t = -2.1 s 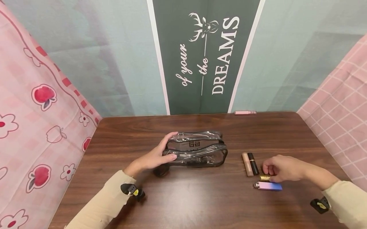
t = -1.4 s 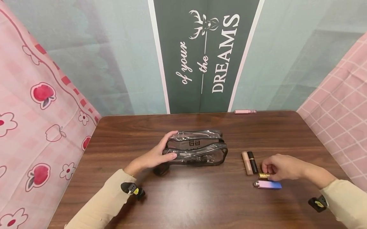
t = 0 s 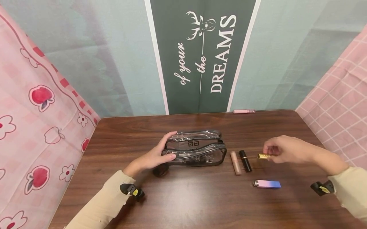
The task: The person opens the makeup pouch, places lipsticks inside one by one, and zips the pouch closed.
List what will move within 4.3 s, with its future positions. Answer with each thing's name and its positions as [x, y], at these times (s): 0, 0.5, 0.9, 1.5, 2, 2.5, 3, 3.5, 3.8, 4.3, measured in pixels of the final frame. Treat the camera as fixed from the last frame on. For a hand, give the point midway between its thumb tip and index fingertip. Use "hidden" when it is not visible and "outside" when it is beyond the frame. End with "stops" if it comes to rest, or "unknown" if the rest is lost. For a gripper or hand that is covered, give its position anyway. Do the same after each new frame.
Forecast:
gold lipstick: [264, 156] [264, 148] [263, 142] [256, 137] [237, 132] [215, 131] [200, 134] [190, 140] [189, 142] [191, 143]
right hand: [274, 160] [274, 151] [274, 145] [266, 139] [245, 134] [223, 133] [208, 136] [198, 141] [197, 143] [198, 144]

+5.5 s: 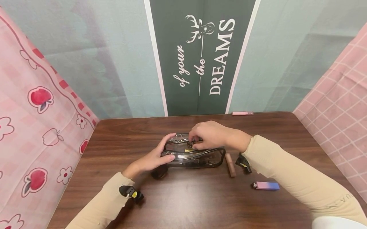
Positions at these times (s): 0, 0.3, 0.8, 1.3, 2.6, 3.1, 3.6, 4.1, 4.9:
right hand: [196, 146] [197, 146] [198, 144] [204, 142] [238, 146] [248, 156] [252, 160] [252, 166] [252, 164]

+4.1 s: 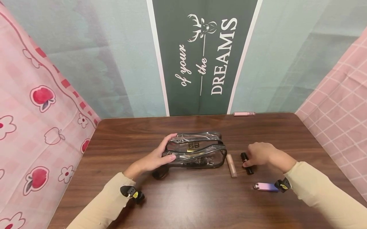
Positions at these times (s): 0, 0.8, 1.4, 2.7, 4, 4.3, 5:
black lipstick: [247, 163] [245, 160] [244, 157] [250, 143] [248, 131] [242, 130] [219, 134]
right hand: [254, 166] [254, 164] [251, 160] [257, 146] [255, 134] [248, 133] [225, 137]

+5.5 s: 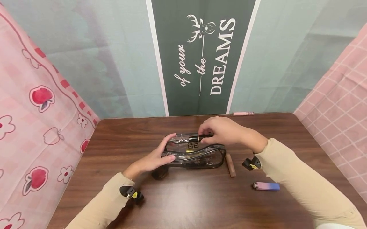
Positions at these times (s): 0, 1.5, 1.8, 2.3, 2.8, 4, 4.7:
black lipstick: [200, 138] [195, 141] [192, 151] hidden hidden hidden hidden
right hand: [205, 141] [199, 144] [198, 144] [198, 143] [200, 145] [234, 157] [253, 174]

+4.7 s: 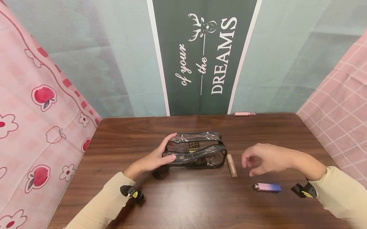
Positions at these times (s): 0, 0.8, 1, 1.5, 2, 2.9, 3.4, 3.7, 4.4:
pink and blue gradient lipstick: [268, 187] [269, 185] [269, 185] [263, 177] [259, 169] [257, 162] [259, 149] [260, 140] [259, 131]
right hand: [254, 175] [272, 187] [271, 187] [264, 180] [260, 171] [262, 164] [263, 151] [264, 142] [264, 133]

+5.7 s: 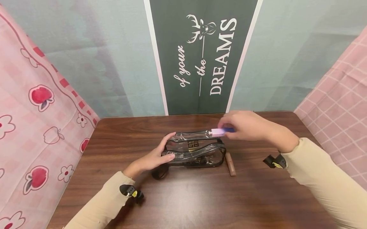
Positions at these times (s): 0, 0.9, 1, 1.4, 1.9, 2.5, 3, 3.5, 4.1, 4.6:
pink and blue gradient lipstick: [224, 132] [197, 139] [196, 141] [193, 143] [191, 150] stops
right hand: [228, 133] [200, 141] [198, 142] [196, 144] [194, 144] [194, 142] [194, 141] [195, 142] [204, 135] [225, 117]

